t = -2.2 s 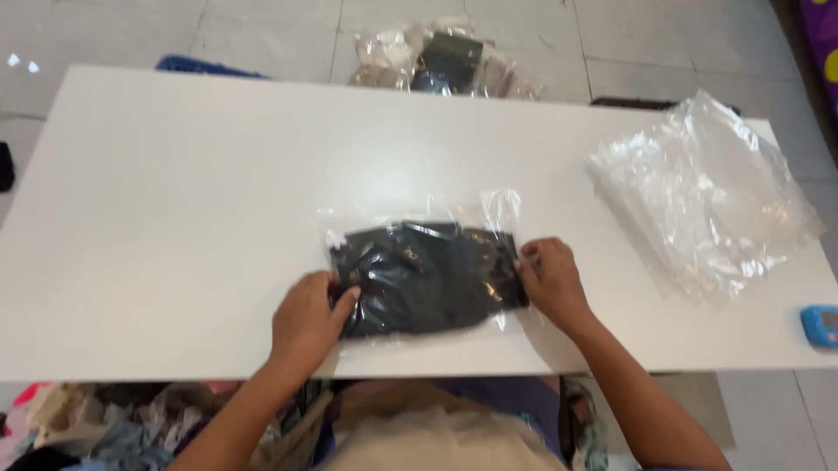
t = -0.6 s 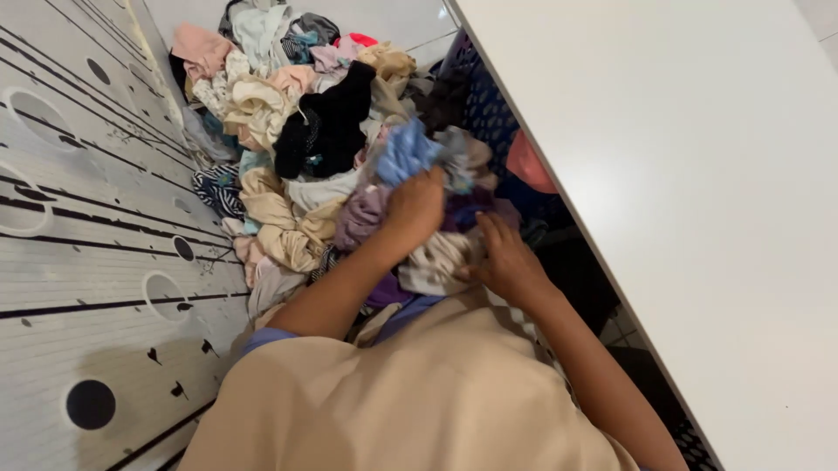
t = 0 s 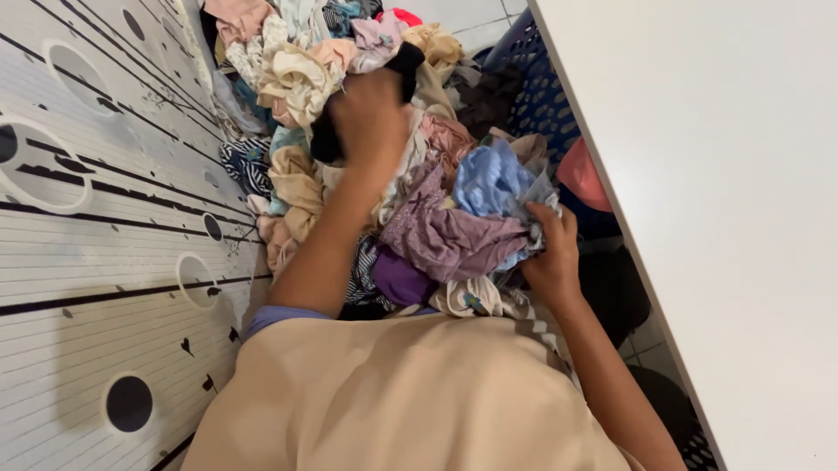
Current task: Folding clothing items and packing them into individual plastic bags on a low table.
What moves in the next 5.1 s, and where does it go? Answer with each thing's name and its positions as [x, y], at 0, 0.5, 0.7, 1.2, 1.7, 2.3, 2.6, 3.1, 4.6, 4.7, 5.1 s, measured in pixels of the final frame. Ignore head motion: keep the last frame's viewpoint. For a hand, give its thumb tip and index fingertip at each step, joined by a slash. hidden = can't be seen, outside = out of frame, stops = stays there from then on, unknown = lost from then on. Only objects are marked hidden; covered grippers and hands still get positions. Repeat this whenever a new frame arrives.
black underwear with dotted mesh panel: [367, 98] [452, 133] [504, 216] [808, 216] [771, 245] [749, 258] stops
black and gray underwear: hidden hidden hidden hidden hidden hidden hidden hidden [695, 147] [704, 160] [737, 209]
bunch of blue, mauve and gray clothes: [474, 209] [490, 200] [490, 200] [449, 202] [364, 109] [363, 159] stops
bunch of cream, lilac and mint clothes: hidden hidden hidden [470, 272] [470, 272] [484, 215] [418, 150] [347, 127] [341, 113] [342, 106] [451, 177]
left hand: [403, 111]/[386, 83] [451, 101]/[461, 86] [567, 285]/[580, 276] [471, 239]/[476, 191] [368, 91]/[347, 48] [489, 224]/[508, 204] [380, 132]/[365, 88] [326, 120]/[306, 96] [335, 125]/[312, 102] [335, 121]/[312, 97] [457, 189]/[455, 158]
right hand: [517, 246]/[530, 206] [496, 264]/[536, 186] [510, 258]/[540, 200] [777, 278]/[801, 246] [799, 312]/[828, 271] [630, 292]/[608, 288] [601, 308]/[591, 301] [452, 271]/[441, 250] [806, 206]/[813, 176] unknown

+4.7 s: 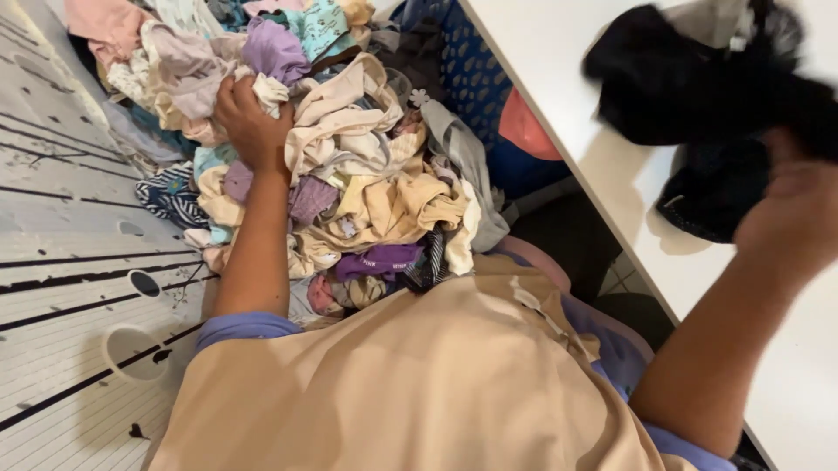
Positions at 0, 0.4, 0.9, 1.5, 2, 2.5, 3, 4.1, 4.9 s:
black and gray underwear: [686, 88] [728, 132] stops
black underwear with beige waistband: hidden hidden hidden hidden hidden hidden hidden [379, 106] [603, 26]
bunch of blue, mauve and gray clothes: [310, 146] [310, 146] [310, 146] [366, 150] [359, 176] stops
bunch of cream, lilac and mint clothes: [288, 85] [417, 148] [440, 189] stops
left hand: [286, 102]/[254, 80] [426, 159]/[419, 126] [404, 132]/[388, 90] [362, 123]/[353, 101] [338, 87]/[337, 68] [270, 29]/[194, 15] [234, 40]/[225, 35] [450, 151]/[454, 164] [430, 129]/[420, 103]

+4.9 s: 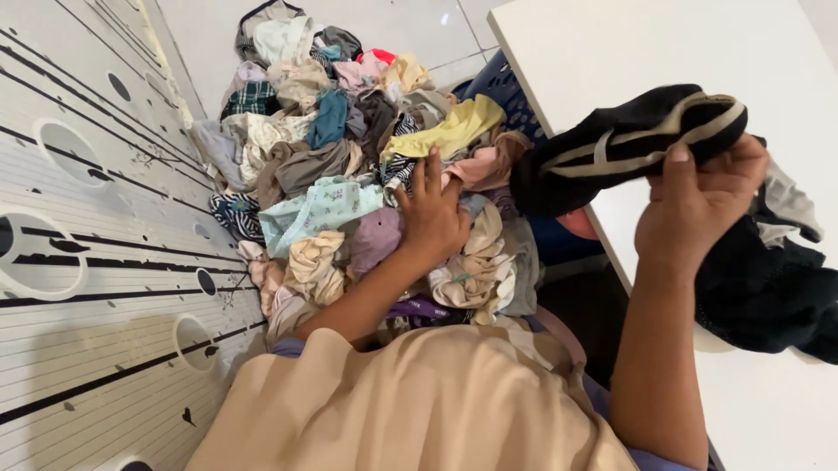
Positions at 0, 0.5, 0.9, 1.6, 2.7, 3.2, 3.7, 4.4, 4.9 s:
black underwear with dotted mesh panel: [766, 298] [766, 298] [766, 298] outside outside stops
black underwear with beige waistband: [628, 141] [681, 175] outside outside outside outside outside outside outside
left hand: [465, 209]/[456, 187] [450, 228]/[443, 190] [426, 233]/[412, 198] [731, 334]/[808, 310] outside outside outside outside outside
right hand: [681, 149]/[720, 138] [801, 200]/outside outside outside outside outside outside outside outside

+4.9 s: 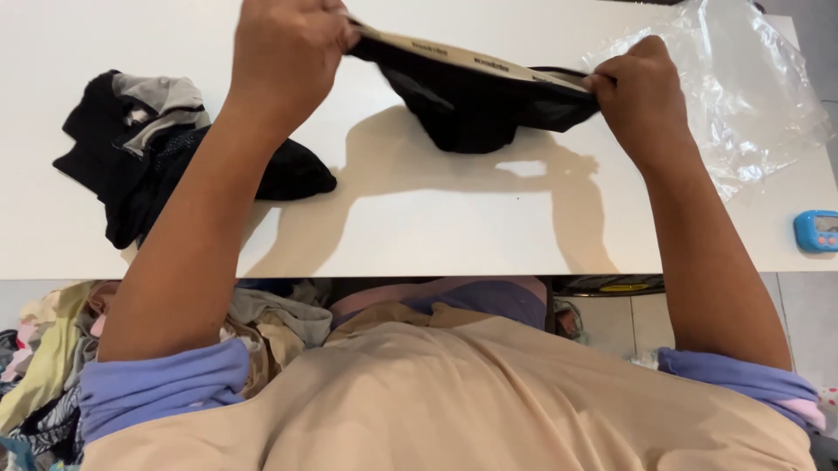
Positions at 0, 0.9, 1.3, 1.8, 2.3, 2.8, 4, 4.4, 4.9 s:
black underwear with beige waistband: [471, 94] [438, 205] [423, 177] [438, 151] [510, 136] [499, 147] [463, 143] [448, 161] [439, 169]
left hand: [348, 25]/[347, 35] [479, 118]/[462, 127] [356, 149]/[332, 149] [446, 163]/[434, 134] [361, 153]/[369, 124] [348, 113]/[367, 126] [353, 212]/[353, 198] [338, 221]/[331, 201] [342, 187]/[333, 192]
right hand: [594, 84]/[594, 79] [523, 269]/[521, 250] [493, 117]/[497, 84] [554, 116]/[546, 98] [673, 85]/[676, 74] [662, 118]/[667, 98] [587, 212]/[581, 203] [567, 190]/[559, 176] [459, 92]/[446, 84]

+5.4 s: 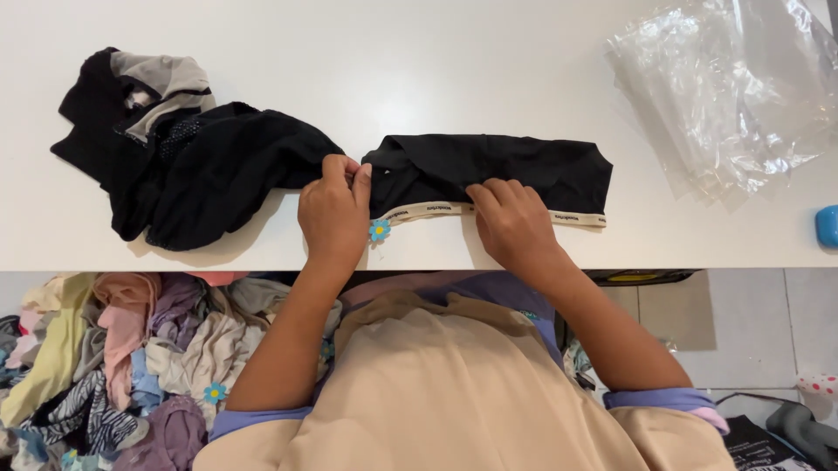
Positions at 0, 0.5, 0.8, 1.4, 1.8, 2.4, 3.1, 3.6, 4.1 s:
black underwear with beige waistband: [487, 174] [490, 182] [528, 183] [522, 180] [500, 177] [479, 163] [488, 206] [481, 206] [484, 197]
left hand: [368, 168]/[354, 176] [398, 148]/[382, 152] [526, 172]/[512, 167] [465, 182]/[432, 188] [473, 197]/[447, 195] [455, 196]/[436, 180] [480, 210]/[475, 189] [483, 228]/[466, 167] [476, 241]/[444, 163]
right hand: [479, 200]/[471, 190] [516, 202]/[512, 187] [597, 202]/[588, 195] [589, 195]/[606, 202] [526, 169]/[537, 173] [458, 220]/[462, 168] [497, 189]/[518, 143] [481, 225]/[489, 182] [491, 235]/[478, 197]

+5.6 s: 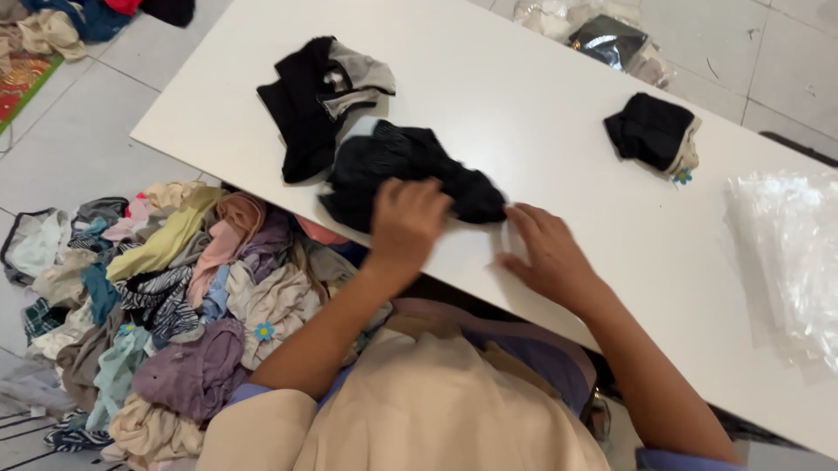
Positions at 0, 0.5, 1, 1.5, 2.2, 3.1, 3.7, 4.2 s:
black underwear with dotted mesh panel: [406, 177] [539, 219] [589, 252] [562, 233] [595, 230] [554, 217] [570, 243] [566, 248]
left hand: [447, 207]/[446, 198] [463, 230]/[475, 213] [521, 189]/[511, 153] [520, 341]/[528, 298] [531, 252]/[547, 233] [532, 135]/[524, 114] [490, 252]/[486, 244] [502, 244]/[476, 218]
right hand: [504, 256]/[509, 211] [623, 252]/[630, 239] [759, 206]/[815, 185] [640, 240]/[679, 214] [642, 280]/[646, 271] [674, 184]/[681, 191] [588, 315]/[608, 310] [596, 251]/[624, 217]

